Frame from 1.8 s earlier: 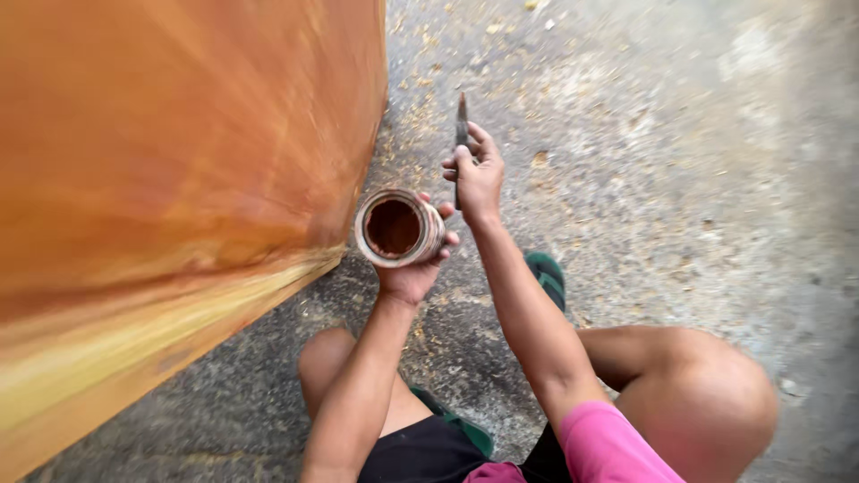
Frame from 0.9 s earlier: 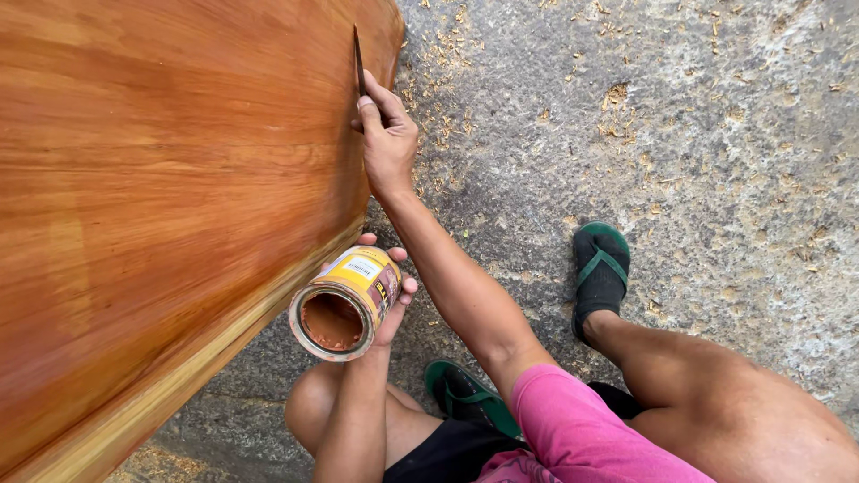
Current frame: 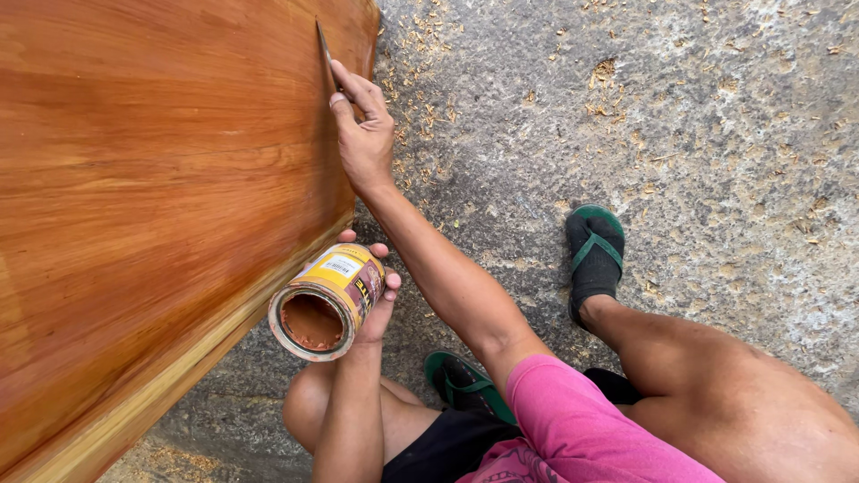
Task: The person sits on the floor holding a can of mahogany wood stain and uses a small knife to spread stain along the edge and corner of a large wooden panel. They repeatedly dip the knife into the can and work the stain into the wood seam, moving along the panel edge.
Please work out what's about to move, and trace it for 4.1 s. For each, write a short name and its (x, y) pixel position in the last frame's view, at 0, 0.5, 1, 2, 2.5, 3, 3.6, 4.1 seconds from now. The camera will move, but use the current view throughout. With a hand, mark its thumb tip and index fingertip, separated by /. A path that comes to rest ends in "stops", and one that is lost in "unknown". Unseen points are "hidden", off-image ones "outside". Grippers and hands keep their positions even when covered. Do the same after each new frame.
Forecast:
yellow and brown wood putty can: (327, 302) (324, 305) (325, 305) (320, 311) (322, 308) (328, 291) (373, 226) (384, 236)
small knife: (327, 62) (325, 70) (347, 73) (330, 74) (334, 67) (325, 83) (461, 203) (403, 230)
left hand: (304, 267)/(350, 232) (304, 267)/(345, 234) (304, 270)/(344, 235) (303, 272)/(342, 238) (309, 272)/(348, 238) (311, 264)/(349, 224) (319, 239)/(349, 200) (321, 237)/(348, 198)
right hand: (331, 87)/(333, 50) (332, 92)/(332, 58) (345, 92)/(349, 59) (335, 100)/(338, 68) (334, 95)/(341, 62) (337, 112)/(335, 83) (490, 213)/(478, 192) (425, 235)/(428, 235)

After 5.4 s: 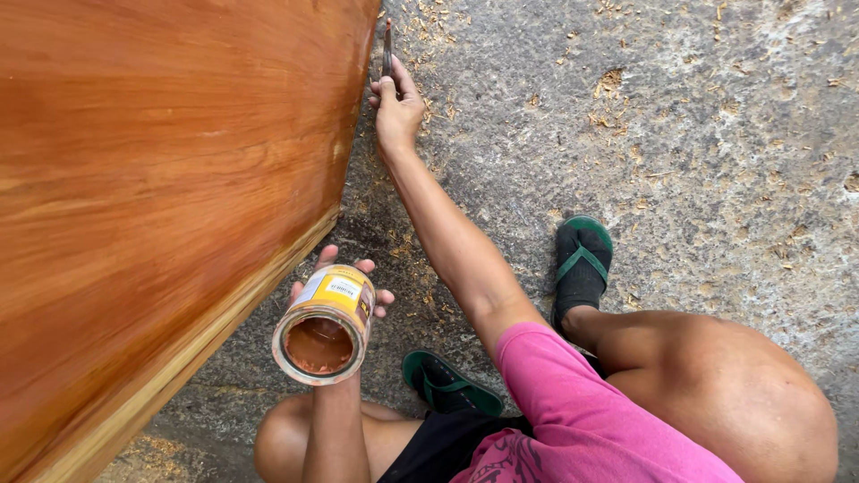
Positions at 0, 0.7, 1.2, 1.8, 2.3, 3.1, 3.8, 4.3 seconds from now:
yellow and brown wood putty can: (325, 323) (315, 314) (318, 313) (318, 314) (318, 312) (314, 317) (314, 318) (299, 328)
small knife: (388, 56) (375, 53) (379, 47) (376, 48) (375, 49) (385, 41) (362, 158) (349, 164)
left hand: (295, 280)/(335, 245) (289, 275)/(328, 243) (293, 273)/(330, 242) (291, 274)/(331, 242) (291, 274)/(330, 242) (291, 277)/(327, 246) (292, 294)/(336, 249) (288, 307)/(322, 258)
right hand: (384, 63)/(392, 34) (370, 59)/(380, 30) (370, 58)/(378, 29) (373, 52)/(380, 22) (370, 56)/(381, 23) (384, 43)/(393, 10) (362, 165)/(362, 139) (345, 165)/(349, 137)

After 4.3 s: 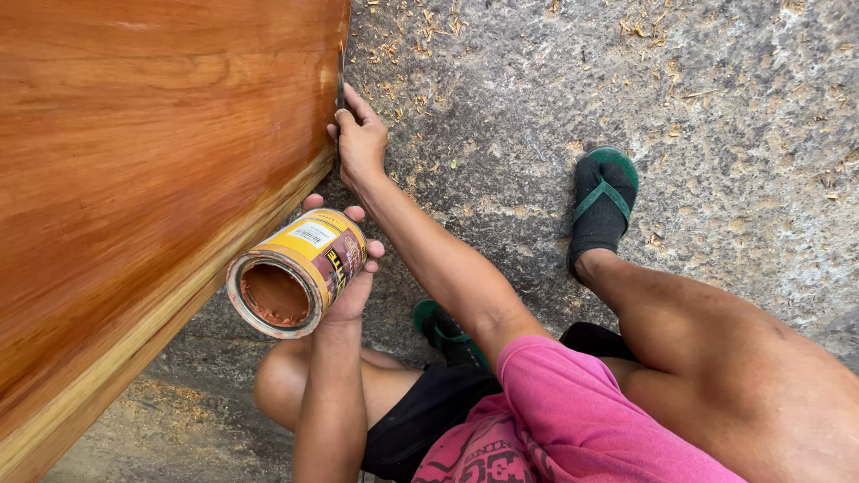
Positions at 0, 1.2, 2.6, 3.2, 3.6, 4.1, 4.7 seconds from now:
yellow and brown wood putty can: (297, 272) (291, 302) hidden (113, 389) (117, 389) (125, 386) (124, 391)
small knife: (340, 89) (349, 83) (376, 143) (350, 183) (340, 178) (328, 189) (342, 177)
left hand: (283, 251)/(316, 196) (268, 262)/(302, 220) (113, 317)/(123, 260) (122, 292)/(153, 246) (126, 307)/(155, 262) (127, 324)/(156, 275) (130, 319)/(156, 279)
right hand: (334, 90)/(337, 55) (341, 87)/(348, 48) (372, 135)/(374, 118) (347, 184)/(355, 160) (335, 174)/(343, 147) (315, 182)/(327, 152) (328, 179)/(338, 151)

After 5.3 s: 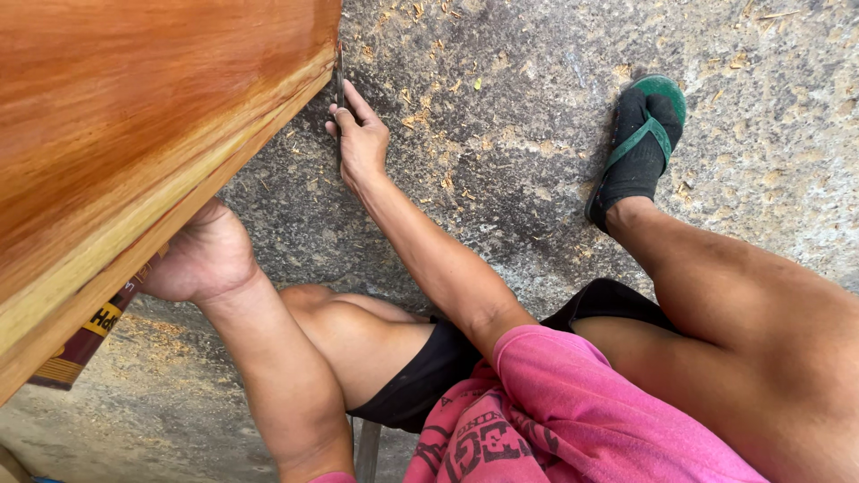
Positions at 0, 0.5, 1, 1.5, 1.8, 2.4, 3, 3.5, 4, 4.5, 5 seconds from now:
yellow and brown wood putty can: (89, 333) (91, 339) (87, 342) (82, 339) (79, 338) (85, 330) (83, 333) (81, 341) (81, 341) (80, 351) (86, 349)
small knife: (340, 91) (337, 92) (336, 90) (333, 88) (338, 86) (334, 84) (343, 119) (329, 111) (328, 105) (334, 107) (326, 102)
left hand: (85, 233)/(126, 225) (89, 234)/(121, 201) (92, 234)/(121, 190) (88, 232)/(121, 193) (85, 233)/(123, 206) (88, 233)/(122, 228) (90, 231)/(124, 236) (93, 237)/(119, 206) (91, 236)/(128, 224) (93, 236)/(128, 194) (98, 211)/(134, 177)
right hand: (330, 89)/(340, 54) (323, 90)/(332, 56) (330, 88)/(338, 55) (324, 86)/(331, 53) (324, 94)/(336, 59) (320, 88)/(331, 46) (334, 122)/(345, 89) (320, 106)/(332, 73) (313, 108)/(328, 73) (319, 115)/(334, 80) (311, 119)/(325, 80)

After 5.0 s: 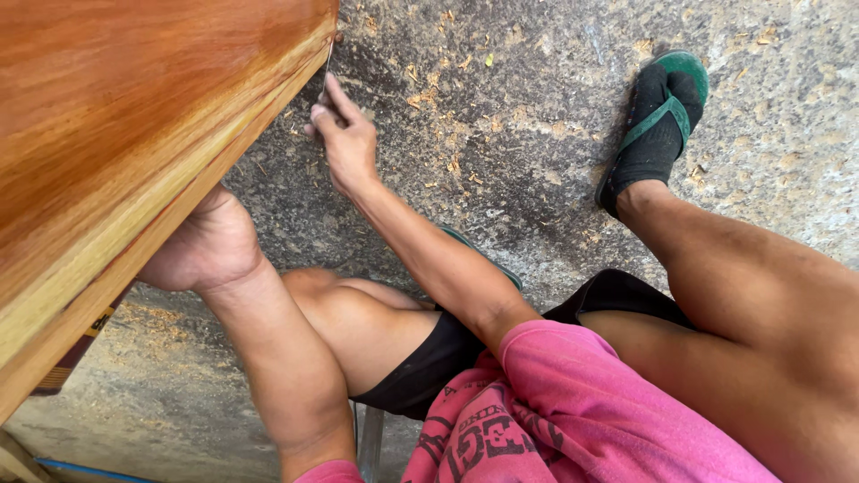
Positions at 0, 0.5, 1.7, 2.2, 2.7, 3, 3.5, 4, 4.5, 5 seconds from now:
yellow and brown wood putty can: (83, 343) hidden (416, 266) (434, 247) (186, 319) outside (49, 234) (65, 264) (61, 264) (69, 268)
small knife: (326, 78) (557, 65) (506, 424) (743, 462) (718, 86) (443, 46) (352, 94) (339, 97) stops
left hand: (87, 197)/(123, 161) (106, 163)/(125, 104) (321, 283)/(351, 215) (346, 280)/(377, 210) (182, 309)/(180, 237) (49, 261)/(22, 203) (50, 209)/(83, 141) (76, 244)/(112, 179) (81, 259)/(119, 191) (82, 254)/(124, 184)
right hand: (310, 97)/(324, 54) (597, 4)/outside (589, 431)/(580, 407) (817, 453)/(791, 446) (712, 158)/(775, 68) (445, 39)/outside (345, 94)/(346, 55) (336, 96)/(338, 57) (325, 101)/(328, 62) (322, 100)/(329, 58)

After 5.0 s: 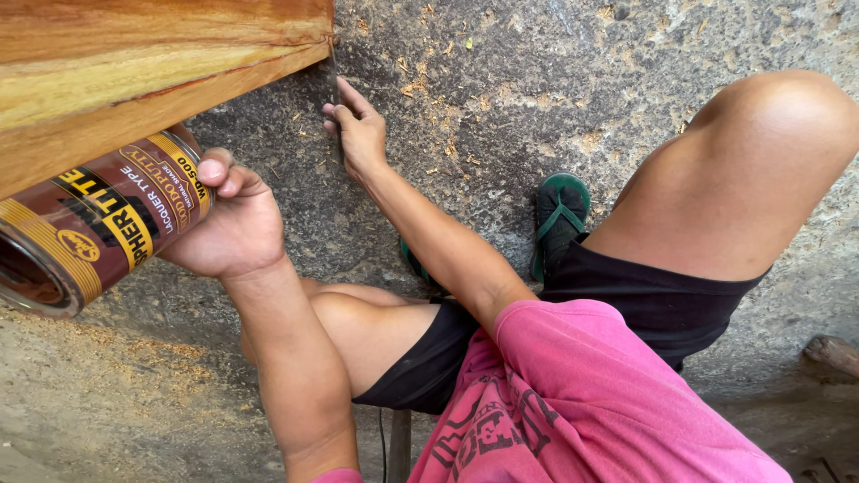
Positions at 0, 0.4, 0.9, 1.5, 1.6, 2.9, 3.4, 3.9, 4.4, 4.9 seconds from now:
yellow and brown wood putty can: (105, 217) (104, 221) (100, 224) (97, 233) (97, 233) (93, 227) stops
small knife: (336, 83) (338, 82) (338, 81) (337, 92) (335, 90) (321, 98) (323, 99) (314, 98) (305, 101) (328, 98)
right hand: (326, 84)/(330, 49) (332, 83)/(335, 49) (325, 83)/(329, 48) (330, 86)/(334, 51) (328, 85)/(333, 50) (314, 90)/(315, 56) (311, 95)/(318, 58) (305, 108)/(312, 67) (300, 116)/(305, 77) (318, 89)/(323, 52)

